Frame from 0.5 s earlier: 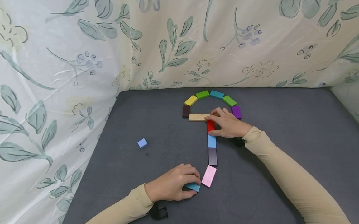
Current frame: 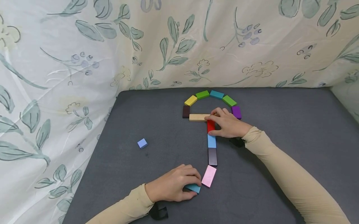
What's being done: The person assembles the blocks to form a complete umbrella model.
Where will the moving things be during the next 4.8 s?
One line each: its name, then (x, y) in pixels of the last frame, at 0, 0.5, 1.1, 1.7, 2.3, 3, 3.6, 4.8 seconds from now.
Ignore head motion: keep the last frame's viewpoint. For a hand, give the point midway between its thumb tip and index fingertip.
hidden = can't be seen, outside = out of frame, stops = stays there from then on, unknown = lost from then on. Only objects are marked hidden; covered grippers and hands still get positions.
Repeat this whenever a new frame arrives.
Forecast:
small periwinkle blue cube: (142, 143) (142, 143) (143, 144) (142, 143) (153, 147) (177, 165) (178, 168) (179, 169)
left hand: (200, 192) (199, 188) (153, 142) (143, 144) (157, 150) (180, 168) (183, 172) (186, 181)

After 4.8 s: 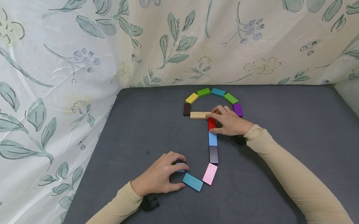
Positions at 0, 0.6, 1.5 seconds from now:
left hand: (188, 179) (190, 180) (184, 169)

